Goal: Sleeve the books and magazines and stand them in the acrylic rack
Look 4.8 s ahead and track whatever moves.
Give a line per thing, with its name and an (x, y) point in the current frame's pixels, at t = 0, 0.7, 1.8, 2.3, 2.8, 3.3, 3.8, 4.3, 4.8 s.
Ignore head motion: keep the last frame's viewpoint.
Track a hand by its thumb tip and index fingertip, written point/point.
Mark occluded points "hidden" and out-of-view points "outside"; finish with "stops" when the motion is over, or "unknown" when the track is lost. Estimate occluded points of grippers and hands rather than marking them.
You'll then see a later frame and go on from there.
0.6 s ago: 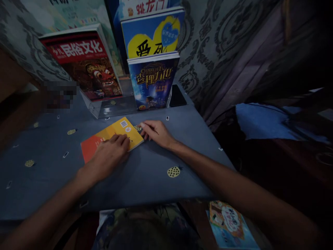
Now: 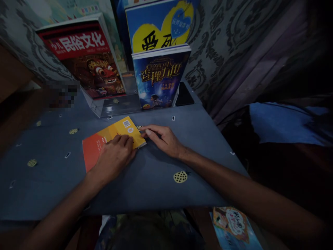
orange and yellow paperback book: (114, 142) (113, 143) (111, 144) (107, 144) (107, 144) (106, 144) (107, 145) (108, 144) (109, 146)
left hand: (132, 148)/(130, 145) (133, 146)/(130, 145) (110, 166)/(108, 150) (110, 171)/(116, 157) (109, 169)/(116, 157) (112, 173)/(115, 156) (112, 153)/(119, 144) (123, 127)/(129, 122) (119, 124)/(126, 119)
right hand: (145, 131)/(137, 130) (145, 132)/(136, 132) (130, 126)/(126, 124) (122, 154)/(113, 150) (122, 156)/(113, 155) (120, 166)/(111, 167) (118, 167)/(113, 169) (119, 169)/(115, 170) (116, 178)/(115, 171)

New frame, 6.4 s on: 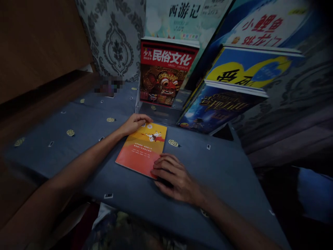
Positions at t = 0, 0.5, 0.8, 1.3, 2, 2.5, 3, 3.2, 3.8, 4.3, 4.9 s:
left hand: (145, 121)/(152, 122) (146, 121)/(152, 123) (146, 122)/(152, 123) (146, 122)/(152, 123) (146, 121)/(152, 123) (146, 122)/(152, 124) (146, 122)/(152, 124) (146, 122)/(152, 124) (146, 122)/(152, 124) (154, 148)/(161, 144) (150, 187)/(161, 172)
right hand: (155, 180)/(151, 175) (155, 180)/(150, 175) (155, 180)/(151, 175) (156, 179)/(150, 175) (156, 179)/(151, 175) (157, 176)/(152, 171) (159, 167)/(154, 158) (159, 163)/(155, 153) (163, 139)/(158, 132) (163, 137)/(158, 130) (161, 139)/(158, 131)

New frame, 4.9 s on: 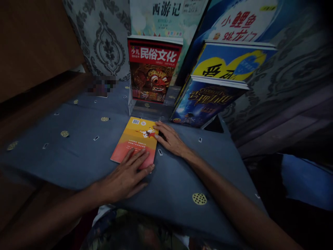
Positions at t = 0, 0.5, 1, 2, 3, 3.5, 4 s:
orange and yellow paperback book: (136, 142) (134, 160) (133, 173) (137, 152) (141, 151) (141, 151) (141, 155)
left hand: (145, 181)/(154, 167) (132, 214)/(143, 189) (112, 204)/(129, 195) (169, 122)/(153, 124) (135, 133)/(139, 127) (136, 133)/(140, 127) (154, 147)/(148, 139)
right hand: (154, 135)/(151, 128) (160, 167)/(158, 149) (158, 192)/(158, 170) (153, 168)/(149, 166) (146, 149)/(143, 137) (157, 135)/(152, 128) (170, 132)/(164, 129)

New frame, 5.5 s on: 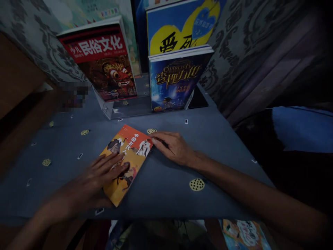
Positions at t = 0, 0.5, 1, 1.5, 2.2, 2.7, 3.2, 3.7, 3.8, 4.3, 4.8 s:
orange and yellow paperback book: (124, 161) (123, 144) (123, 140) (122, 141) (122, 141) (121, 142) (124, 144) (125, 144) (125, 144) (124, 144) (123, 142)
left hand: (117, 193)/(128, 164) (129, 170)/(129, 151) (129, 165)/(130, 152) (127, 165)/(131, 153) (132, 177)/(137, 158) (127, 164)/(133, 146) (124, 136)/(124, 125) (122, 136)/(123, 125) (122, 135)/(122, 125) (112, 132)/(112, 126) (111, 130)/(113, 129)
right hand: (152, 140)/(146, 138) (142, 130)/(137, 127) (142, 135)/(136, 134) (143, 153)/(134, 154) (142, 176)/(138, 176) (139, 163)/(131, 161) (131, 132)/(131, 120) (133, 132)/(132, 121) (133, 133)/(132, 121) (135, 149)/(134, 131) (135, 150)/(135, 132)

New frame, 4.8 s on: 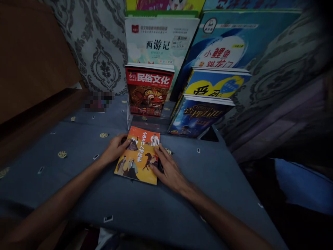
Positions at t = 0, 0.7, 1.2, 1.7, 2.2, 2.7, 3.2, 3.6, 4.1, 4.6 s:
orange and yellow paperback book: (139, 153) (142, 149) (146, 143) (146, 142) (146, 142) (145, 128) (139, 135) (136, 137) (122, 174) (118, 181)
left hand: (132, 140)/(132, 139) (130, 137)/(133, 131) (125, 135)/(129, 126) (126, 143)/(132, 134) (130, 145)/(135, 140) (129, 131)/(131, 129) (126, 136)/(129, 132) (125, 142)/(128, 136) (118, 160)/(123, 158) (117, 166)/(121, 162)
right hand: (150, 165)/(152, 148) (158, 153)/(155, 146) (162, 156)/(159, 142) (162, 156)/(159, 143) (162, 156)/(158, 146) (161, 139)/(157, 134) (156, 140)/(152, 136) (150, 136)/(148, 131) (132, 191)/(130, 181) (132, 194)/(123, 185)

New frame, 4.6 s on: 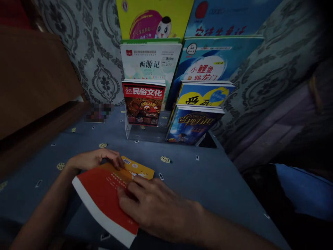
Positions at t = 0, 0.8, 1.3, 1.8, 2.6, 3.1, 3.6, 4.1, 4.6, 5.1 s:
orange and yellow paperback book: (114, 192) (119, 173) (139, 148) (151, 110) (147, 119) (143, 119) (142, 124) stops
left hand: (113, 176)/(118, 173) (115, 166)/(120, 164) (123, 152)/(129, 148) (131, 118)/(134, 109) (135, 121)/(136, 113) (132, 120)/(134, 109) (131, 117)/(133, 111) (129, 110)/(128, 117) (129, 110)/(130, 116) (129, 112)/(131, 114)
right hand: (128, 205)/(120, 197) (133, 187)/(126, 172) (153, 148)/(148, 137) (161, 113)/(164, 90) (161, 117)/(157, 101) (153, 113)/(155, 93) (152, 117)/(152, 99) (154, 115)/(153, 102) (153, 115)/(153, 102) (156, 115)/(154, 104)

